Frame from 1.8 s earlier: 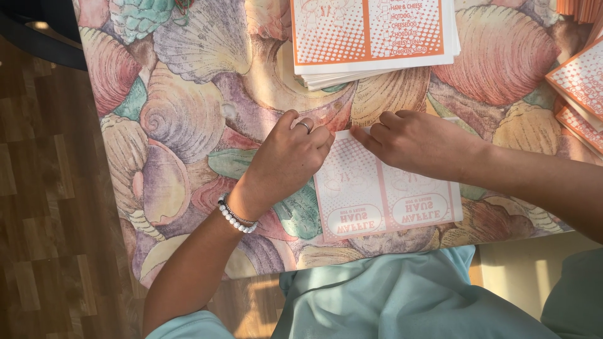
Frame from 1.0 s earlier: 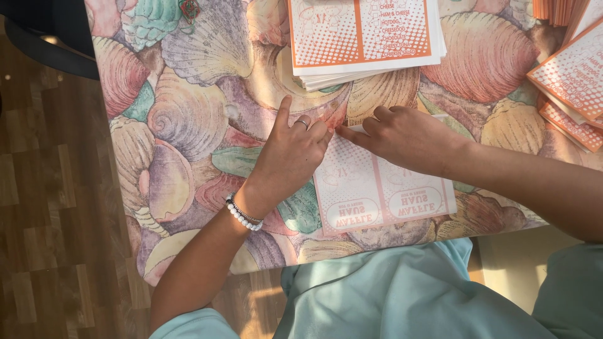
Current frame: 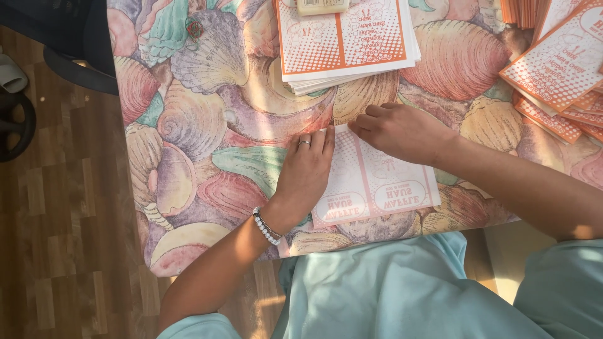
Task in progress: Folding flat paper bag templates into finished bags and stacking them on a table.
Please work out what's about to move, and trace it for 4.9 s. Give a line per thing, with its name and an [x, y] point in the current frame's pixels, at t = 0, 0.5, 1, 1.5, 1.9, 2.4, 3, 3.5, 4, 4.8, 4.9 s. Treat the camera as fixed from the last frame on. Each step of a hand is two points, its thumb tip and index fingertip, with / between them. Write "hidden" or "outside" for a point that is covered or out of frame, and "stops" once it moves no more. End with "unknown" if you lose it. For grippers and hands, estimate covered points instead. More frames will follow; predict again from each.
orange and white paper bag template: [364, 170] [363, 170] [361, 170] [362, 170] [361, 170] [362, 169] [365, 170] [362, 174] [365, 172] [401, 99] [384, 98]
left hand: [321, 153]/[330, 128] [324, 150]/[340, 125] [325, 142]/[346, 124] [330, 144]/[346, 124] [334, 142]/[354, 121] [338, 143]/[358, 120] [333, 146]/[356, 120] [308, 149]/[324, 132] [315, 145]/[328, 134] [361, 112]/[346, 117] [340, 115]/[335, 119]
right hand: [368, 131]/[367, 128] [369, 132]/[363, 126] [374, 127]/[370, 123] [385, 126]/[374, 122] [390, 124]/[381, 120] [395, 124]/[388, 120] [436, 106]/[418, 104] [405, 122]/[408, 126] [410, 122]/[405, 123] [535, 56]/[470, 61] [525, 66]/[459, 65]

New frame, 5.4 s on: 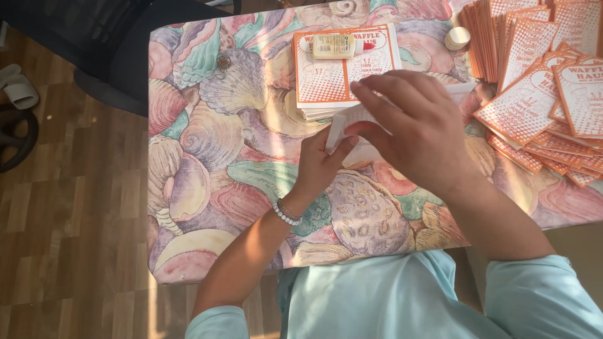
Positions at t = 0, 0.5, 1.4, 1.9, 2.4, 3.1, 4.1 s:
orange and white paper bag template: [366, 137] [384, 174] [359, 186] [359, 185] [359, 185] [360, 186] [364, 189]
left hand: [355, 138]/[350, 147] [313, 145]/[315, 133] [321, 164]/[313, 144] [321, 166]/[312, 142] [322, 166]/[316, 138] [321, 165]/[313, 141] [322, 163]/[335, 142]
right hand: [342, 128]/[355, 90] [333, 112]/[331, 108] [317, 138]/[318, 135] [318, 138]/[319, 134] [324, 149]/[323, 147] [330, 147]/[337, 148] [393, 137]/[384, 140]

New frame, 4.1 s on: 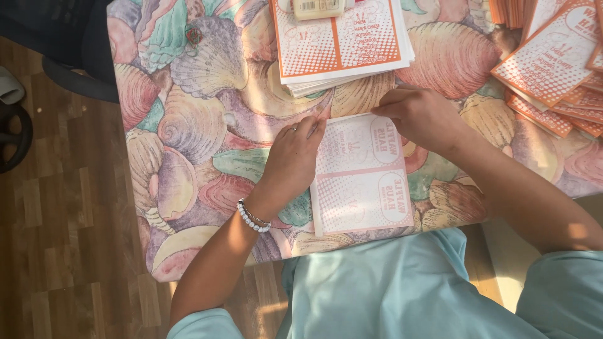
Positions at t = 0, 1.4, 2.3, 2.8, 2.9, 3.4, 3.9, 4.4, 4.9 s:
orange and white paper bag template: [360, 172] [359, 171] [361, 175] [359, 174] [357, 171] [359, 153] [389, 98] [375, 134] [348, 128]
left hand: [311, 147]/[324, 122] [325, 147]/[335, 118] [326, 145]/[331, 123] [320, 140]/[325, 122] [327, 139]/[324, 121] [336, 120]/[326, 113] [329, 109]/[330, 100] [316, 105]/[318, 99] [318, 94]/[314, 88]
right hand: [391, 111]/[381, 114] [380, 124]/[363, 118] [360, 130]/[363, 133] [344, 130]/[351, 133] [371, 127]/[375, 130] [390, 128]/[406, 63] [402, 97]/[415, 80] [402, 121]/[401, 106] [408, 135]/[399, 61]

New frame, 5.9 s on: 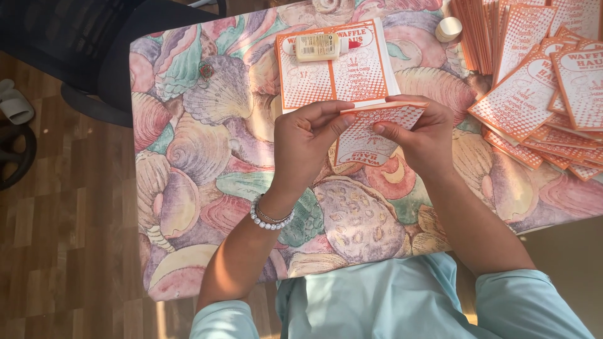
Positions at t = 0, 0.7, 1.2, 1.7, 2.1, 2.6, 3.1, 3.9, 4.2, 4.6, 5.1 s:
orange and white paper bag template: [373, 134] [346, 138] [353, 138] [348, 137] [354, 148] [352, 153] [357, 144] [363, 173] [365, 169] stops
left hand: [352, 117]/[353, 105] [332, 121]/[341, 123] [334, 117]/[338, 116] [329, 115]/[330, 114] [331, 123]/[328, 119] [336, 127]/[330, 122] [332, 113]/[331, 115] [325, 177]/[333, 163] [331, 186]/[335, 161] [332, 187]/[336, 157] [332, 188]/[338, 157]
right hand: [374, 127]/[389, 97] [354, 155]/[363, 141] [396, 127]/[401, 109] [394, 127]/[400, 123] [403, 125]/[406, 123] [402, 125]/[406, 123] [335, 148]/[350, 128] [348, 202]/[347, 201] [350, 198]/[349, 196] [355, 194]/[351, 193] [390, 190]/[388, 192]

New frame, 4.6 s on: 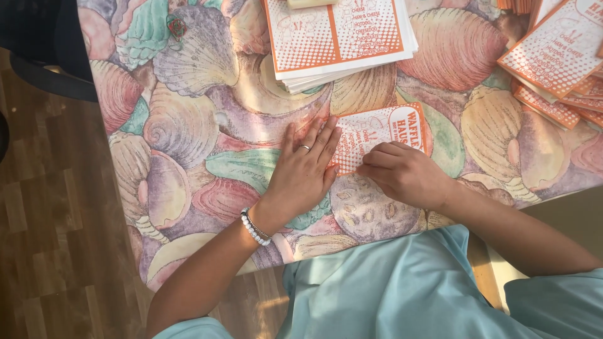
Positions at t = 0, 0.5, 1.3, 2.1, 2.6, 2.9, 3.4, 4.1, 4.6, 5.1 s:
orange and white paper bag template: [375, 139] [373, 139] [369, 140] [370, 140] [374, 145] [369, 135] [401, 141] outside outside outside
orange and white paper bag template: [334, 29] [334, 29] [334, 29] [334, 29] [334, 29] [334, 29] [334, 29] [334, 29] [334, 29] [330, 13]
left hand: [338, 165]/[341, 130] [338, 166]/[343, 129] [339, 167]/[343, 129] [337, 167]/[350, 137] [338, 167]/[346, 133] [335, 168]/[343, 135] [345, 138]/[346, 113] [421, 91]/[409, 68] [304, 84]/[301, 71] [298, 59]/[275, 31]
right hand: [364, 172]/[360, 171] [404, 165]/[401, 166] [376, 131]/[365, 124] [393, 173]/[382, 169] [377, 143]/[358, 123] [386, 120]/[368, 107] [420, 113]/[406, 101] outside [345, 79]/[340, 45] [322, 62]/[326, 58]

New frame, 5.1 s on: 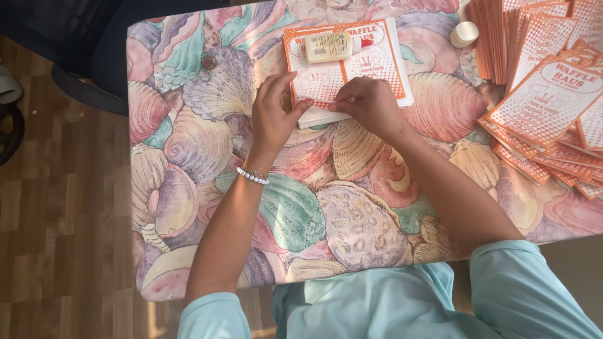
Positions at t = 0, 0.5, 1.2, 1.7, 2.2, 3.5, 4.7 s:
orange and white paper bag template: [343, 68] [343, 68] [342, 65] [343, 67] [343, 66] outside [346, 117]
small glue bottle with red tip: [331, 46] [331, 46] [331, 46] [331, 46] [331, 46] [319, 96] [331, 47]
left hand: [313, 100]/[296, 77] [313, 103]/[302, 105] [314, 102]/[289, 84] [307, 97]/[299, 98] [305, 103]/[302, 89] outside [284, 116]/[285, 115]
right hand: [332, 105]/[336, 101] [340, 99]/[337, 101] [332, 99]/[333, 96] [335, 101]/[337, 95] [330, 105]/[333, 101] [327, 105]/[318, 76] [375, 125]/[385, 108]

